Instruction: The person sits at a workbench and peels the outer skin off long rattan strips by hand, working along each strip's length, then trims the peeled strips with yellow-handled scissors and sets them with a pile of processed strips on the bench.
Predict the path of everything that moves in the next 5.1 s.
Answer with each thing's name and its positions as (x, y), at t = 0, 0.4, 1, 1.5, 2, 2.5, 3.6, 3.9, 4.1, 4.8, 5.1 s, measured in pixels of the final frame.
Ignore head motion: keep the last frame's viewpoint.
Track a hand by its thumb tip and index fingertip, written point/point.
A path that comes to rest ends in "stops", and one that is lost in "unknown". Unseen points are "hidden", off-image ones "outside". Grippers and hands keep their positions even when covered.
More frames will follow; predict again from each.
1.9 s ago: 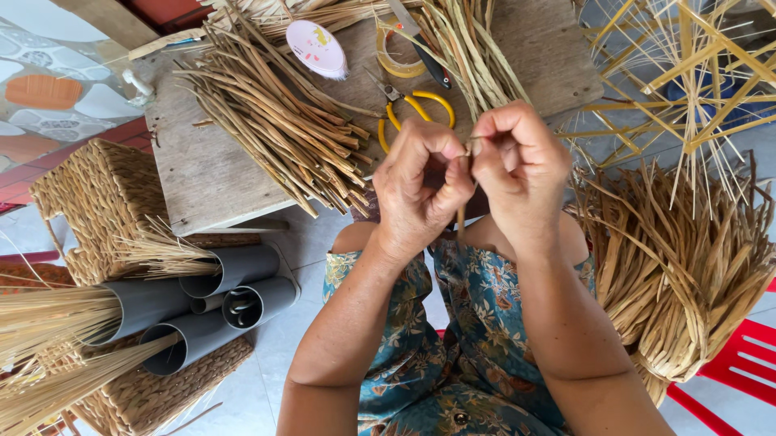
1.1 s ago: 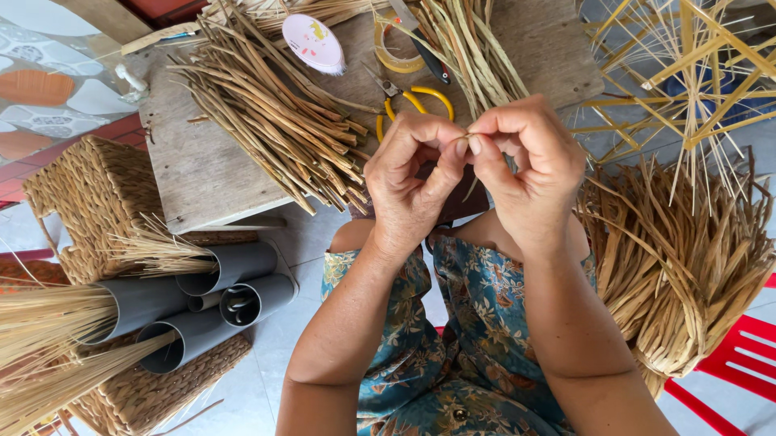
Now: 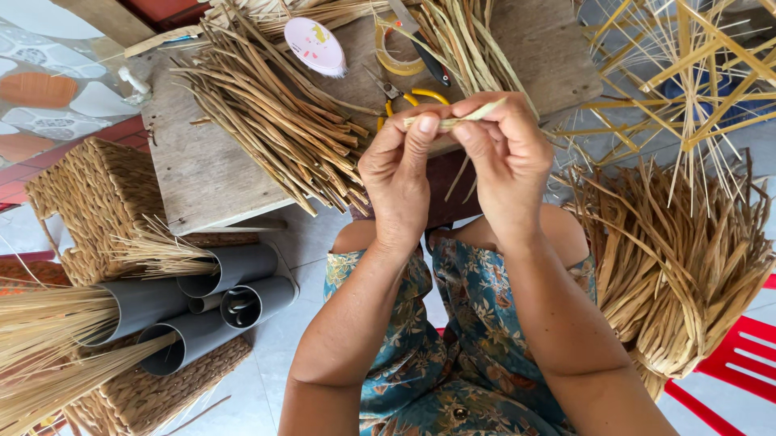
dried rattan strip: (447, 124) (456, 120) (466, 115) (456, 122) (449, 118) (456, 123) stops
left hand: (425, 121)/(437, 113) (430, 115)/(432, 111) (459, 124)/(440, 119) (414, 107)/(417, 109) (423, 109)/(429, 112) (431, 110)/(443, 111) (425, 110)/(432, 109) (432, 108)/(436, 113) (427, 111)/(431, 116) (424, 109)/(429, 115) (415, 105)/(425, 114)
right hand: (458, 118)/(466, 111) (507, 103)/(496, 98) (483, 108)/(487, 105) (481, 108)/(485, 103) (451, 130)/(465, 104) (488, 108)/(486, 99) (481, 111)/(490, 102) (491, 111)/(500, 101) (464, 112)/(475, 111) (474, 111)/(482, 105) (491, 103)/(497, 95)

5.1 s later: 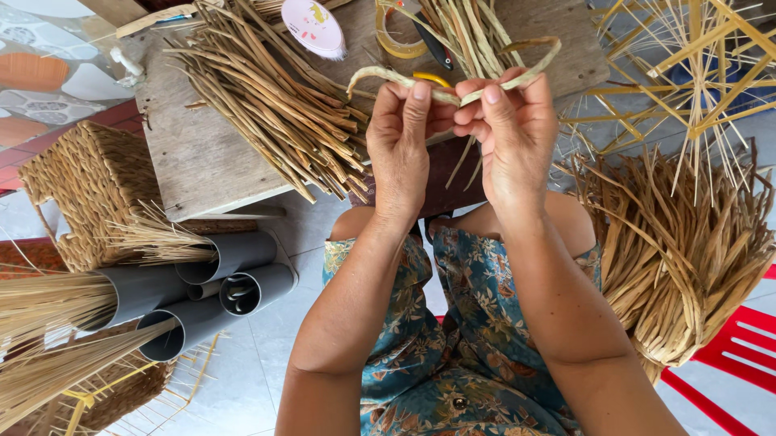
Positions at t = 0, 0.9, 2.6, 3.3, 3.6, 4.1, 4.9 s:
dried rattan strip: (461, 102) (418, 96) hidden hidden hidden hidden hidden
left hand: (415, 89)/(426, 98) (427, 122)/(428, 126) unknown
right hand: (495, 86)/(500, 79) (426, 110)/(432, 100) (509, 83)/(509, 68) (506, 82)/(507, 68) (506, 83)/(508, 69) (496, 86)/(496, 71) (485, 85)/(484, 67)

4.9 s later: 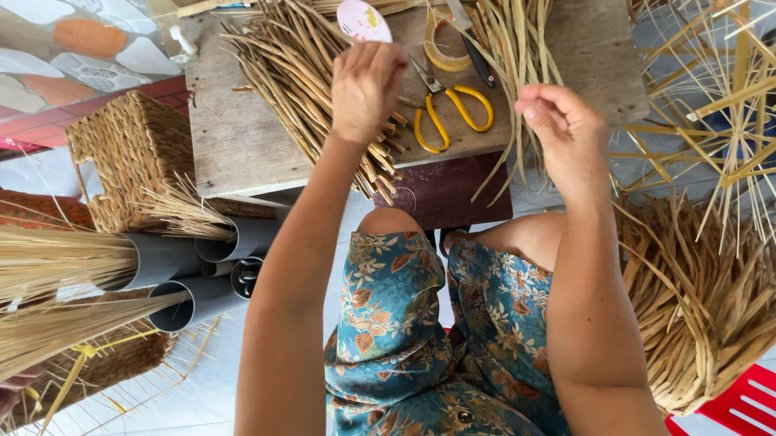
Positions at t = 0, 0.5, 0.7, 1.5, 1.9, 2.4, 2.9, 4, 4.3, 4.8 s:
dried rattan strip: hidden (548, 131) (531, 133) (518, 137) (518, 144) (514, 139) (511, 140) (511, 124) (499, 119) (513, 120)
left hand: (402, 54)/(403, 53) (541, 141)/(534, 124) (526, 147)/(515, 135) (515, 144)/(501, 144) (517, 147)/(506, 142) (513, 140)/(503, 132) (510, 144)/(499, 139) (509, 131)/(499, 111) (475, 114)/(488, 109) (499, 119)/(503, 119)
right hand: (525, 106)/(526, 89) (562, 133)/(577, 121) (541, 137)/(554, 133) (529, 137)/(537, 135) (533, 139)/(537, 139) (521, 139)/(536, 129) (528, 129)/(528, 128) (546, 117)/(545, 114) (536, 128)/(548, 111) (543, 119)/(542, 114)

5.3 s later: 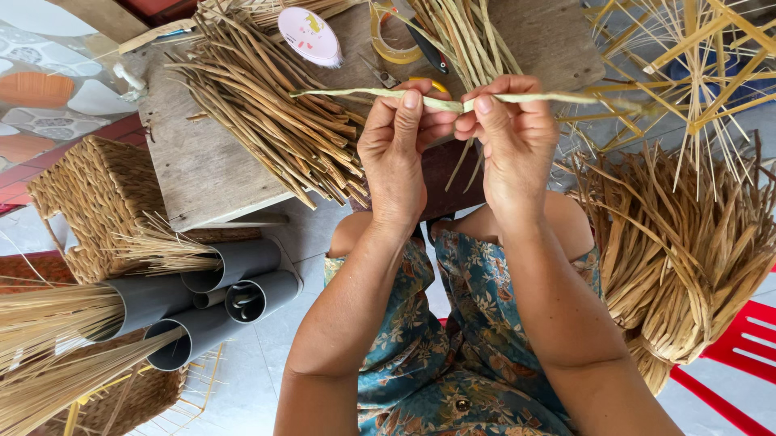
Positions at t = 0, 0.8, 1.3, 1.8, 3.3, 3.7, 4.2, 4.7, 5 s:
dried rattan strip: (464, 107) (464, 109) (465, 110) (460, 113) (467, 126) (452, 89) (467, 64) stops
left hand: (415, 96)/(432, 88) (443, 107)/(441, 98) (423, 101)/(430, 95) (423, 100)/(431, 97) (475, 146)/(473, 147) (453, 74)/(453, 43) (549, 356)/(592, 357) (662, 371)/(738, 398) (344, 77)/(345, 75)
right hand: (482, 100)/(488, 91) (490, 98)/(492, 87) (475, 105)/(481, 95) (465, 109)/(478, 96) (474, 127)/(472, 114) (488, 126)/(477, 119) (502, 91)/(514, 65) (521, 72)/(520, 56) (525, 73)/(525, 57)

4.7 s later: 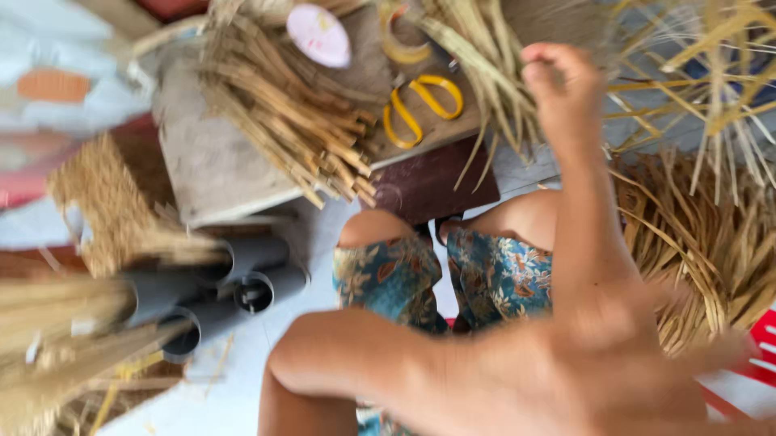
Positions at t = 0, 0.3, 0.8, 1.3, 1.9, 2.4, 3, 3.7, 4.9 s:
dried rattan strip: hidden hidden hidden (490, 74) (493, 115) (486, 119) (479, 118) (487, 128) (477, 112)
left hand: (670, 379)/(749, 410) (353, 76)/(354, 74) (327, 98)/(329, 95) (467, 107)/(459, 91) (491, 132)/(480, 127) (482, 130)/(472, 129) (476, 125)/(466, 121) (479, 133)/(466, 133) (461, 115)/(457, 109)
right hand: (532, 71)/(531, 55) (536, 72)/(536, 55) (509, 81)/(506, 66) (534, 102)/(536, 83) (506, 121)/(512, 109) (494, 123)/(503, 116) (491, 121)/(494, 118) (495, 110)/(497, 109) (517, 101)/(514, 99)

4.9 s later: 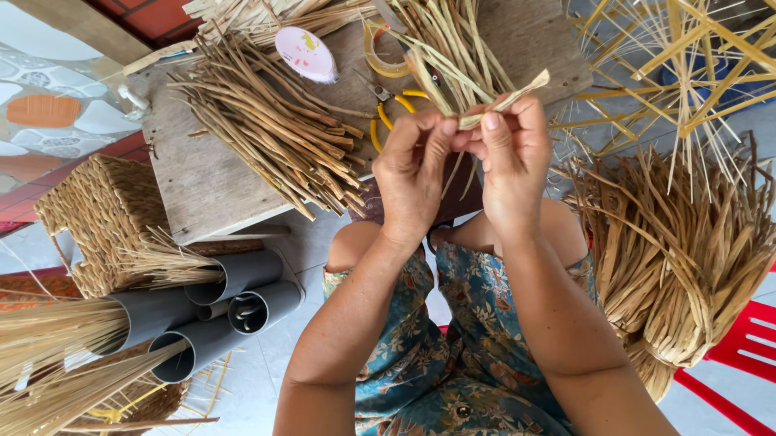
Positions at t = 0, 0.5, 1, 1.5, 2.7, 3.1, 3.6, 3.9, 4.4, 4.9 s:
dried rattan strip: (460, 122) (457, 128) (449, 122) (458, 126) (457, 124) (452, 125) (461, 117) (462, 129) (456, 125) (461, 73)
left hand: (444, 126)/(440, 120) (410, 117)/(419, 120) (421, 116)/(426, 108) (439, 120)/(438, 117) (429, 117)/(434, 114) (414, 110)/(425, 108) (399, 109)/(410, 107) (432, 122)/(439, 129) (449, 105)/(458, 96) (337, 87)/(298, 61)
right hand: (497, 111)/(495, 109) (475, 118)/(478, 110) (473, 123)/(478, 108) (491, 111)/(491, 101) (481, 111)/(486, 104) (470, 117)/(481, 107) (514, 101)/(520, 95) (519, 105)/(506, 102) (476, 145)/(465, 142) (499, 90)/(508, 59)

